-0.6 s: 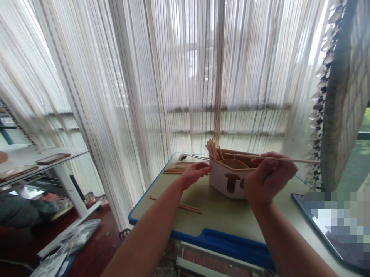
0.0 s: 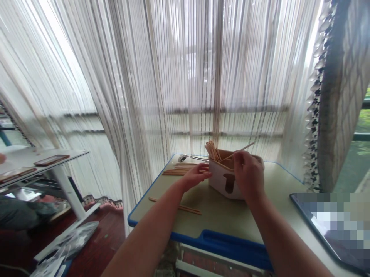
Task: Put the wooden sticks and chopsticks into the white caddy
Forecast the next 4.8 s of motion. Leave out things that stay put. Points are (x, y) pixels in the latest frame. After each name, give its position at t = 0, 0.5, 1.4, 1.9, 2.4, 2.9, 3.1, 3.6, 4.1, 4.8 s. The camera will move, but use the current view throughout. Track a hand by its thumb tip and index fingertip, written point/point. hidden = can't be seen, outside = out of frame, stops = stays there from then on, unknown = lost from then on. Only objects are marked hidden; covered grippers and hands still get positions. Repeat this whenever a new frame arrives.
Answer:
light wooden stick: (176, 205) (176, 205) (176, 205) (176, 205) (176, 205) (177, 204) (184, 198) (185, 196) (185, 197) (185, 192)
light wooden stick: (175, 206) (175, 206) (175, 206) (175, 206) (175, 206) (175, 206) (175, 206) (175, 206) (176, 209) (181, 193)
left hand: (213, 174)/(212, 167) (215, 176)/(212, 169) (211, 172)/(209, 165) (213, 173)/(211, 167) (204, 185)/(206, 182) (199, 210)/(205, 198) (206, 201)/(205, 193) (202, 200)/(203, 193) (202, 210)/(204, 196) (198, 197)/(197, 194)
right hand: (237, 154)/(235, 156) (232, 157)/(232, 156) (215, 159)/(215, 156) (216, 163)/(211, 156) (220, 166)/(220, 157) (222, 164)/(221, 158) stops

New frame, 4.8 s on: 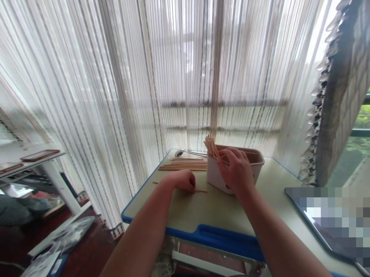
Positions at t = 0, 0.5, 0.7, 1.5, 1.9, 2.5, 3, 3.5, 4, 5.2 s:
light wooden stick: (181, 188) (182, 193) (185, 182) (187, 177) (189, 169) (195, 163) (195, 163) (210, 155) (212, 153) (219, 154)
light wooden stick: (176, 189) (181, 195) (185, 183) (187, 179) stops
left hand: (194, 192)/(193, 189) (195, 189)/(194, 187) (194, 186)/(196, 185) (194, 181)/(197, 182) (200, 173)/(202, 174) (204, 164)/(205, 163) (205, 163)/(206, 162) (204, 160)/(205, 161) (201, 157)/(201, 158) (201, 163)/(203, 162)
right hand: (221, 158)/(219, 154) (221, 158)/(220, 155) (221, 158)/(220, 155) (220, 158)/(220, 154) (221, 157)/(221, 154) (215, 162)/(214, 159) (212, 162)/(210, 161) (231, 150)/(232, 148) (233, 150)/(236, 147) (228, 154)/(239, 143)

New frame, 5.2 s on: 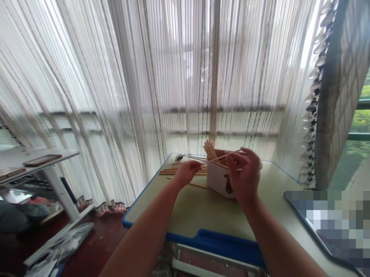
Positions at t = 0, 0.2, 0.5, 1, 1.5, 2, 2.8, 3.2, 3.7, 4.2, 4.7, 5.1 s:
light wooden stick: (219, 158) (220, 159) (244, 154) (250, 152) (236, 150) (227, 154) hidden hidden hidden hidden hidden hidden
light wooden stick: (188, 183) (188, 183) (188, 183) (188, 183) (188, 183) (188, 183) (188, 183) (186, 184) (187, 183) (190, 171) (193, 161) (196, 161)
left hand: (201, 168)/(203, 167) (204, 169)/(205, 167) (205, 169)/(206, 169) (205, 171)/(205, 174) (205, 173)/(205, 177) (206, 174)/(204, 179) (205, 178)/(205, 182) (192, 192)/(197, 188) (192, 183)/(196, 185) (200, 172)/(202, 174) (200, 163)/(201, 164) (202, 163)/(203, 163)
right hand: (227, 159)/(237, 148) (219, 161)/(219, 157) (237, 159)/(237, 155) (243, 157)/(243, 153) (230, 156)/(229, 155) (227, 158)/(227, 160) (219, 162)/(219, 158) (220, 161)/(220, 160) (220, 162)/(221, 161) (225, 159)/(223, 156) (213, 162)/(212, 159) (213, 160)/(214, 159)

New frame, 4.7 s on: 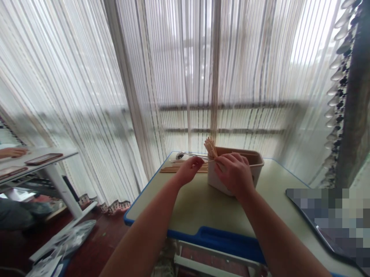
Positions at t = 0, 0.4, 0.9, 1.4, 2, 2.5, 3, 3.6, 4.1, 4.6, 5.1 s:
light wooden stick: (195, 162) (198, 162) (224, 163) (231, 161) (240, 159) (252, 159) (298, 166) (253, 157) (259, 158) (222, 153) (217, 150)
left hand: (202, 164)/(203, 164) (205, 164)/(206, 164) (208, 169)/(208, 169) (206, 168)/(206, 169) (207, 166)/(205, 165) (210, 170)/(208, 166) (207, 178)/(207, 173) (207, 182)/(208, 175) (210, 184)/(210, 170) (212, 178)/(209, 166) (207, 181)/(210, 170)
right hand: (216, 163)/(216, 160) (217, 161)/(218, 160) (255, 157)/(254, 156) (268, 157)/(267, 155) (253, 152)/(273, 140) (259, 152)/(258, 146) (301, 164)/(300, 156) (247, 157)/(241, 156) (256, 160)/(248, 159) (221, 154)/(222, 158) (216, 145)/(213, 144)

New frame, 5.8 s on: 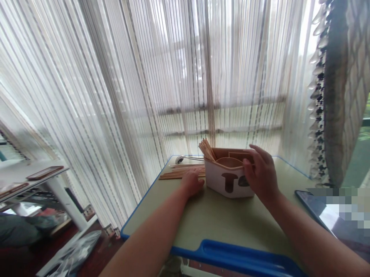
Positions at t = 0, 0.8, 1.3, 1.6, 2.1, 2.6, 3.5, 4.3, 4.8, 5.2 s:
brown wooden chopstick: hidden hidden hidden hidden hidden (180, 171) (193, 171) (234, 164) (310, 161) (308, 145)
bunch of brown chopsticks: (181, 175) (181, 174) (179, 181) (179, 183) (183, 185) (181, 189) stops
left hand: (201, 179)/(202, 169) (198, 177)/(191, 169) (197, 178)/(192, 173) (197, 179)/(191, 175) (191, 175)/(191, 178) (181, 169)/(185, 170) (192, 168)/(198, 171) (198, 173)/(202, 172) (200, 171)/(201, 174) (201, 173)/(202, 174)
right hand: (246, 160)/(244, 152) (208, 192)/(197, 183) (220, 178)/(214, 168) (224, 175)/(221, 166) (232, 169)/(229, 164) (234, 170)/(232, 166) (223, 177)/(219, 166) (244, 161)/(255, 145) (271, 157)/(268, 157) (275, 147)/(272, 148)

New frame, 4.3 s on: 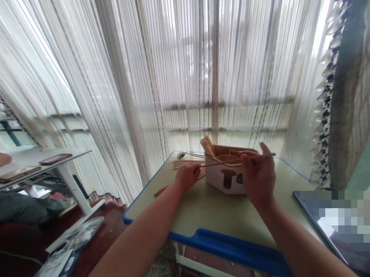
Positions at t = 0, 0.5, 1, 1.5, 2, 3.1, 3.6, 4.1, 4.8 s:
brown wooden chopstick: (234, 161) (307, 160) (308, 145) (255, 114) (228, 139) (228, 140) stops
brown wooden chopstick: hidden hidden hidden hidden hidden (179, 178) (178, 166) (184, 157) (202, 146)
left hand: (199, 169)/(202, 167) (200, 166)/(201, 170) (202, 169)/(202, 170) (203, 170)/(203, 172) (202, 172)/(204, 172) (193, 174)/(191, 176) (184, 159)/(185, 160) (186, 157)/(187, 156) (193, 159)/(193, 160)
right hand: (243, 158)/(256, 143) (270, 155)/(268, 155) (276, 147)/(273, 147) (247, 123)/(245, 125) (228, 145)/(229, 147) (225, 139)/(226, 138) (230, 128)/(231, 123) (207, 141)/(206, 138) (225, 115)/(223, 120)

